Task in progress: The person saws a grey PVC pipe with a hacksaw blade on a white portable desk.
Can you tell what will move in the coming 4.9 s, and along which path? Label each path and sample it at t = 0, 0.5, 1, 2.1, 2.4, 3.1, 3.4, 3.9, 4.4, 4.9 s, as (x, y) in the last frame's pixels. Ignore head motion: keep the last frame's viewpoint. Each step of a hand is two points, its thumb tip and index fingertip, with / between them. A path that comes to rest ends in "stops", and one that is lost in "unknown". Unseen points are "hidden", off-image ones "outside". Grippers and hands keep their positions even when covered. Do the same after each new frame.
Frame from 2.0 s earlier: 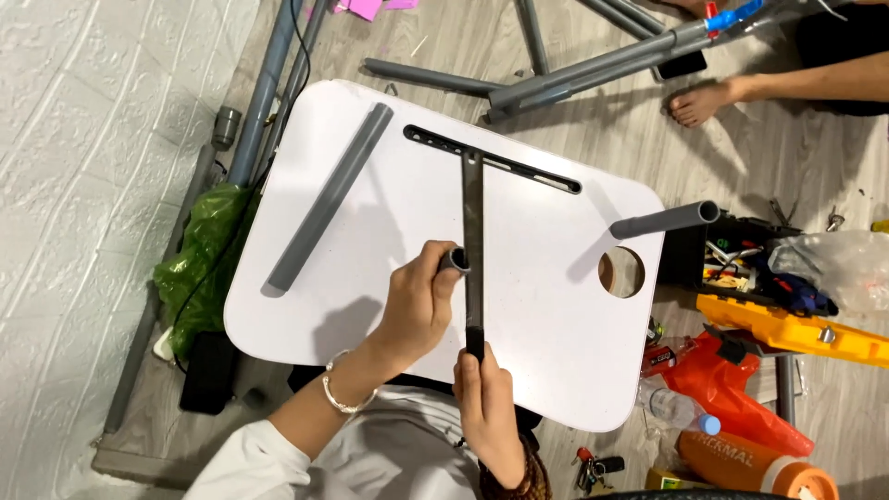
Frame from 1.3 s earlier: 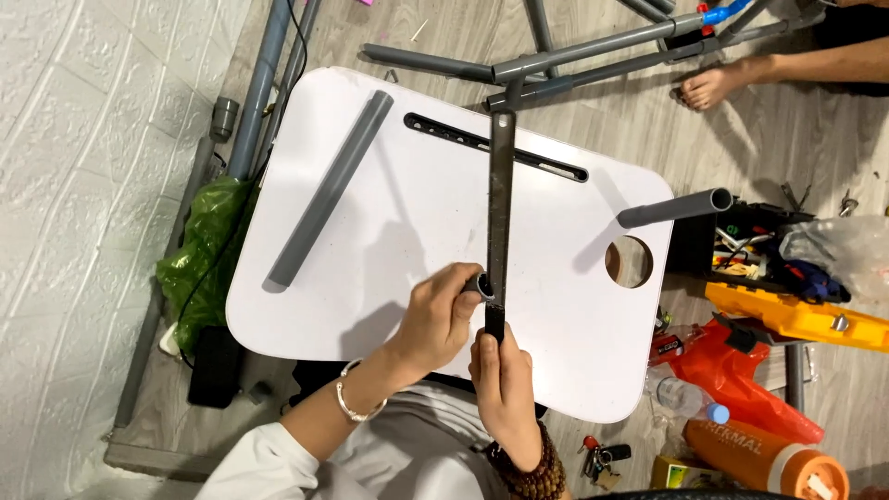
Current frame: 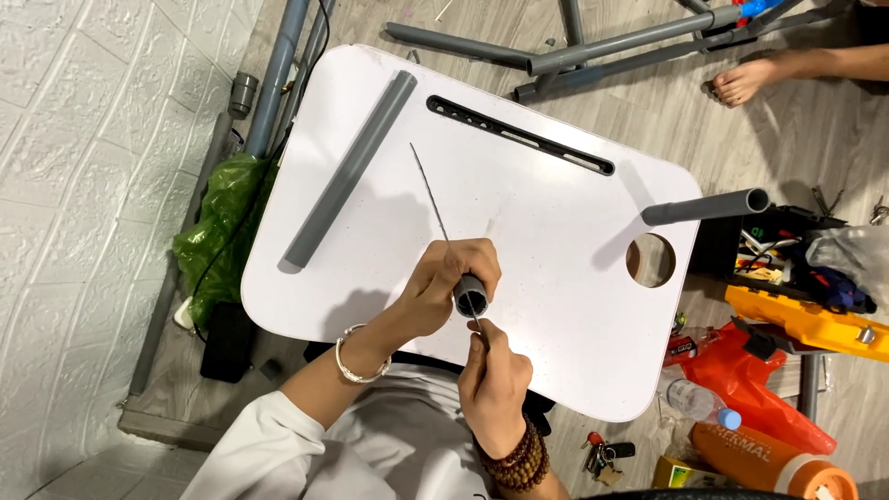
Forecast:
dark hacksaw blade: (446, 239) (409, 238) (384, 242) (455, 210) (448, 213) (478, 218) (496, 217) (510, 207) (469, 247) (472, 235)
short grey PVC pipe: (468, 287) (456, 288) (452, 279) (460, 272) (452, 269) (461, 257) (474, 252) (479, 270) (449, 240) (458, 258)
left hand: (452, 257)/(481, 299) (438, 247)/(471, 297) (427, 234)/(483, 249) (439, 235)/(464, 278) (435, 230)/(457, 279) (442, 219)/(460, 266) (457, 223)/(476, 266) (464, 237)/(482, 275) (439, 216)/(453, 244) (446, 232)/(464, 272)
right hand: (477, 335)/(480, 320) (474, 343)/(474, 303) (453, 349)/(460, 301) (474, 325)/(472, 313) (467, 328)/(469, 319) (476, 325)/(469, 334) (483, 321)/(473, 332) (483, 320)/(474, 332) (474, 340)/(465, 349) (476, 338)/(471, 345)

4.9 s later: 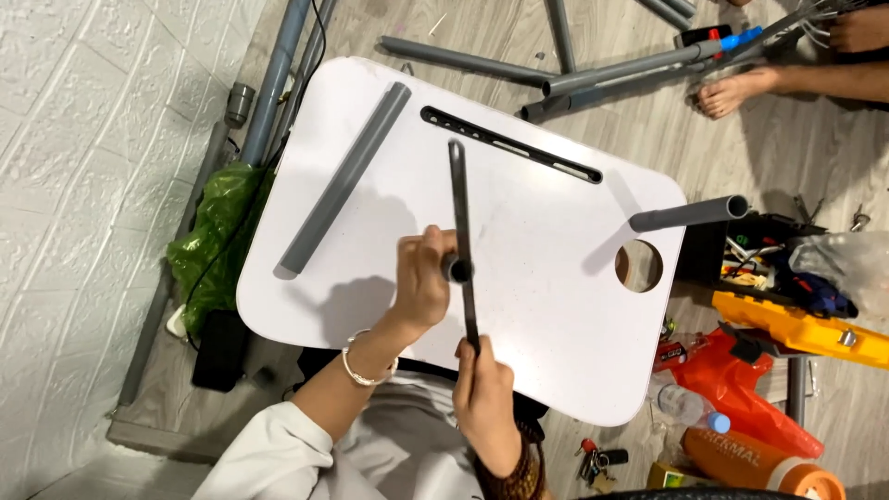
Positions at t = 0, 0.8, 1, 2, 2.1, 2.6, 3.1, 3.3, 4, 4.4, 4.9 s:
dark hacksaw blade: (464, 246) (461, 273) (467, 273) (467, 243) (466, 244) (451, 266) (461, 264) (472, 259) (458, 246) (486, 238) (485, 268)
short grey PVC pipe: (451, 267) (451, 290) (451, 290) (457, 293) (452, 283) (446, 293) (446, 293) (453, 299) (444, 278) (465, 292) (462, 285)
left hand: (440, 241)/(457, 281) (432, 253)/(455, 293) (433, 254)/(451, 288) (442, 260)/(453, 305) (432, 251)/(450, 296) (426, 252)/(452, 296) (423, 255)/(449, 297) (439, 267)/(454, 302) (419, 251)/(443, 291) (446, 259)/(461, 294) (443, 255)/(468, 288)

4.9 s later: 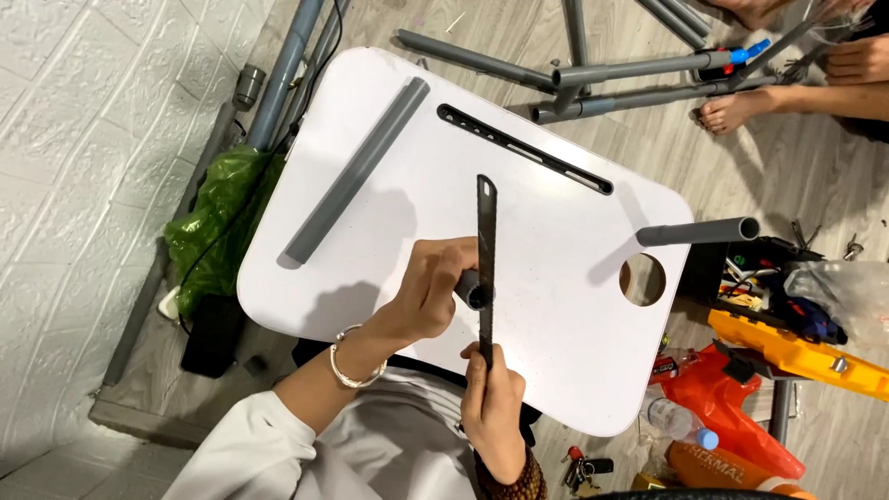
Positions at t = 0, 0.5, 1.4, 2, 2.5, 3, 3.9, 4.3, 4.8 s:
dark hacksaw blade: (486, 269) (505, 263) (490, 254) (483, 260) (494, 263) (463, 252) (453, 239) stops
short grey PVC pipe: (468, 286) (473, 284) (469, 279) (465, 285) (473, 288) (457, 275) (448, 283) (443, 272) (447, 272)
left hand: (451, 255)/(472, 289) (485, 297)/(498, 273) (458, 266)/(477, 278) (452, 278)/(469, 287) (459, 276)/(478, 282) (446, 253)/(459, 287) (439, 256)/(455, 292) (431, 244)/(450, 287) (426, 241)/(446, 290)
right hand: (476, 351)/(465, 355) (501, 350)/(486, 350) (486, 350)/(470, 352) (487, 354)/(472, 356) (493, 352)/(478, 352) (479, 349)/(469, 336) (469, 353)/(492, 301) (464, 355)/(485, 306) (461, 352)/(485, 305)

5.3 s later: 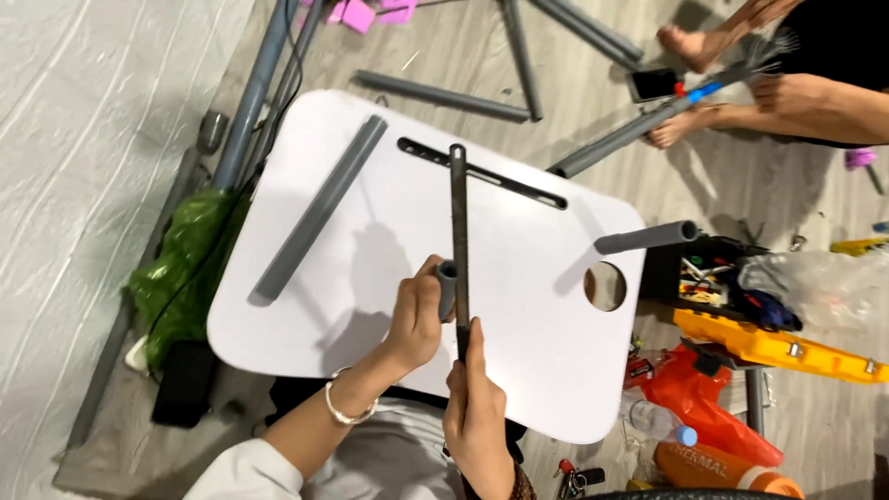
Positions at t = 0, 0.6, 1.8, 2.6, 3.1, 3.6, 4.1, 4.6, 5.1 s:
dark hacksaw blade: (461, 251) (455, 245) (454, 253) (452, 267) (453, 270) (460, 260) (433, 260) (423, 261) (428, 269)
short grey PVC pipe: (444, 289) (440, 287) (437, 283) (438, 289) (434, 289) (447, 307) (431, 303) (427, 304) (433, 311)
left hand: (431, 277)/(449, 309) (434, 283)/(452, 296) (435, 281)/(451, 294) (442, 304)/(454, 298) (439, 308)/(452, 296) (455, 327)/(457, 304) (429, 312)/(442, 301) (428, 311)/(429, 311) (423, 298)/(450, 312)
right hand: (457, 373)/(481, 321) (458, 367)/(480, 316) (455, 363)/(479, 316) (464, 385)/(480, 340) (468, 386)/(489, 337) (475, 381)/(496, 331) (464, 380)/(474, 326) (461, 376)/(471, 321) (461, 373)/(468, 323)

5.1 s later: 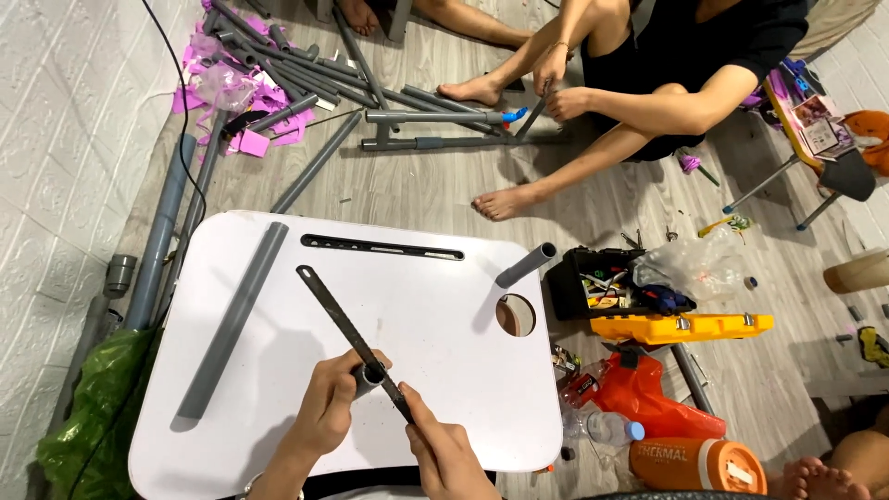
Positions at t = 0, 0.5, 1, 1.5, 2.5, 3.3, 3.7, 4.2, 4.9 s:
dark hacksaw blade: (354, 340) (368, 324) (398, 318) (459, 325) (412, 356) (378, 358) (397, 355) (418, 322) (386, 318)
short grey PVC pipe: (363, 378) (371, 374) (375, 371) (393, 383) (388, 392) (375, 392) (381, 389) (388, 378) (370, 365)
left hand: (346, 368)/(383, 375) (357, 364)/(380, 378) (389, 372)/(394, 359) (378, 374)/(414, 368) (368, 373)/(390, 394) (357, 364)/(394, 394) (354, 369)/(394, 386) (376, 377)/(405, 369) (346, 345)/(383, 368)
right hand: (409, 432)/(403, 381) (405, 426)/(406, 372) (418, 420)/(424, 369) (437, 419)/(446, 372) (434, 429)/(440, 388) (418, 429)/(417, 408) (419, 426)/(417, 405) (415, 419)/(408, 425) (395, 414)/(389, 424)

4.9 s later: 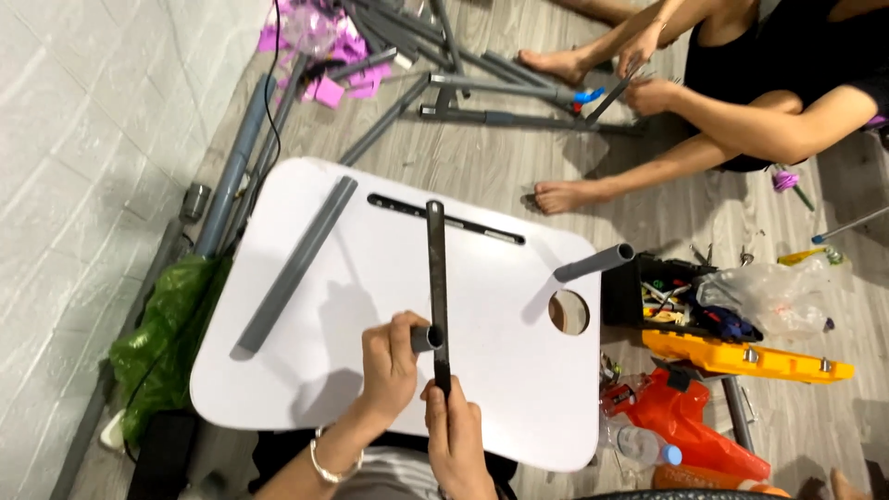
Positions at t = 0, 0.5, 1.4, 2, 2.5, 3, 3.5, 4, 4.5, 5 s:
dark hacksaw blade: (439, 296) (446, 290) (432, 288) (427, 293) (422, 289) (419, 284) (423, 282) (417, 294) (422, 294) (443, 285)
short grey PVC pipe: (421, 337) (426, 323) (416, 314) (412, 316) (409, 315) (402, 314) (406, 322) (402, 310) (407, 311) (425, 321)
left hand: (403, 314)/(431, 342) (416, 310)/(427, 337) (419, 314)/(419, 329) (414, 311)/(422, 328) (419, 317)/(417, 332) (405, 310)/(404, 333) (410, 317)/(406, 337) (402, 306)/(407, 328) (415, 311)/(416, 330) (433, 323)/(428, 335)
right hand: (435, 389)/(427, 398) (435, 377)/(425, 389) (430, 374)/(421, 386) (427, 374)/(418, 383) (439, 375)/(422, 382) (429, 369)/(416, 382) (426, 366)/(416, 386) (430, 372)/(422, 395) (433, 375)/(424, 396) (442, 372)/(434, 394)

